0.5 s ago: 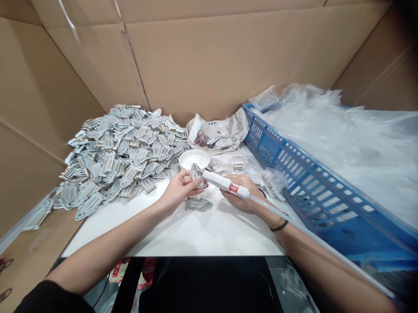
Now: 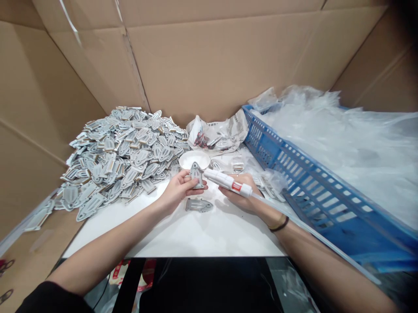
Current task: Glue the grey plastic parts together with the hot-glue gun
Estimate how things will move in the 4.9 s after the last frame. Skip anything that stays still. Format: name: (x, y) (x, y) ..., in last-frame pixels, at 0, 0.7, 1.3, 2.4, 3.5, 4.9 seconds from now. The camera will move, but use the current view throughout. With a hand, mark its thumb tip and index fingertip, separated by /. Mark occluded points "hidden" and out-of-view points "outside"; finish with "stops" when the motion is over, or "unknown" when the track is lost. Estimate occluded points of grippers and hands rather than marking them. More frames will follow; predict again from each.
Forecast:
white hot-glue gun: (229, 182) (235, 175) (232, 178) (228, 185) (234, 177) (239, 168)
grey pointed plastic part: (197, 175) (193, 176) (189, 174) (197, 183) (185, 187) hidden
left hand: (203, 178)/(200, 175) (201, 181)/(198, 178) (194, 171)/(194, 172) (201, 178)/(195, 185) (187, 183)/(185, 188) (195, 158)/(198, 159)
right hand: (221, 188)/(230, 194) (223, 178)/(234, 189) (221, 185)/(230, 191) (222, 191)/(232, 196) (222, 185)/(227, 192) (227, 174)/(233, 183)

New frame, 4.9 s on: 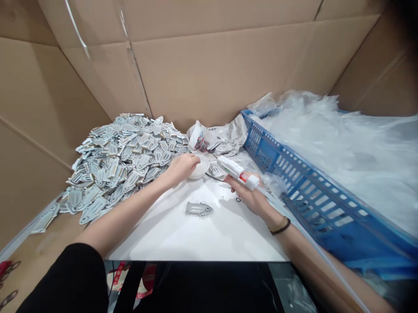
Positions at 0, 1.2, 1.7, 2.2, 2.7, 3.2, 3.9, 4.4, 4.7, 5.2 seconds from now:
white hot-glue gun: (238, 172) (237, 172) (236, 172) (235, 172) (234, 176) (231, 180) (224, 189) stops
grey pointed plastic part: (199, 209) (199, 209) (200, 209) (200, 204) (189, 179) (191, 185) (190, 185) (192, 185) stops
left hand: (194, 162)/(198, 163) (195, 166)/(196, 167) (200, 205)/(198, 206) (202, 208)/(198, 204) (195, 180)/(193, 180) (197, 190)/(198, 188) (194, 183)/(193, 188) (199, 189)/(197, 184) stops
right hand: (226, 178)/(232, 187) (226, 178)/(232, 188) (225, 178)/(232, 189) (225, 179)/(233, 189) (223, 181)/(230, 191) (222, 186)/(229, 195) (218, 196)/(228, 201) (217, 197)/(226, 203) (219, 199)/(229, 202) (220, 198)/(231, 202)

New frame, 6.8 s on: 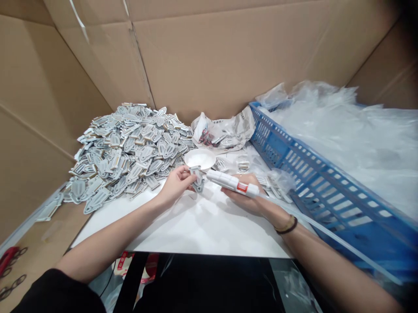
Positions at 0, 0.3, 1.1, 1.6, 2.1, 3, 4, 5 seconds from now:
white hot-glue gun: (233, 183) (232, 185) (232, 184) (234, 182) (240, 175) (254, 163) (261, 158) (251, 163)
clear plastic bag: hidden hidden hidden hidden hidden (227, 161) (236, 153) (217, 187)
left hand: (201, 176)/(194, 175) (203, 179)/(195, 177) (203, 178)/(193, 177) (200, 175)/(194, 175) (198, 172)/(192, 170) (171, 127)/(172, 127) (222, 151)/(222, 154) (200, 189)/(196, 195)
right hand: (224, 189)/(233, 195) (225, 191)/(237, 196) (225, 191)/(238, 196) (225, 187)/(236, 194) (228, 183)/(233, 190) (238, 166)/(242, 176) (246, 161)/(245, 171) (239, 166)/(248, 178)

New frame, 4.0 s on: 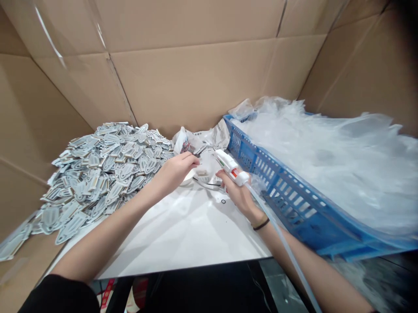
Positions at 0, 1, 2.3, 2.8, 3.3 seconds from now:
white hot-glue gun: (232, 167) (224, 172) (222, 173) (221, 173) (223, 177)
clear plastic bag: (208, 165) (198, 198) (191, 195) (178, 186) (264, 155)
grey pointed plastic part with gold trim: hidden (193, 207) (190, 200) (186, 214) (186, 214)
grey pointed plastic part: hidden hidden (185, 201) (177, 209) (181, 198)
left hand: (197, 164)/(198, 166) (182, 201)/(179, 208) (187, 188)/(182, 191) (174, 162)/(172, 166) (274, 132)/(278, 134)
right hand: (220, 171)/(221, 180) (214, 176)/(224, 186) stops

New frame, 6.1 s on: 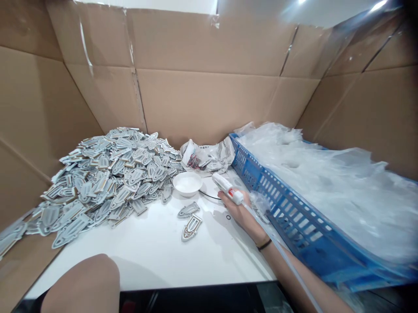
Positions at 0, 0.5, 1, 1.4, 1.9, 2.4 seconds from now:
grey pointed plastic part with gold trim: (191, 228) (191, 228) (191, 228) (196, 227) (198, 219) (193, 223)

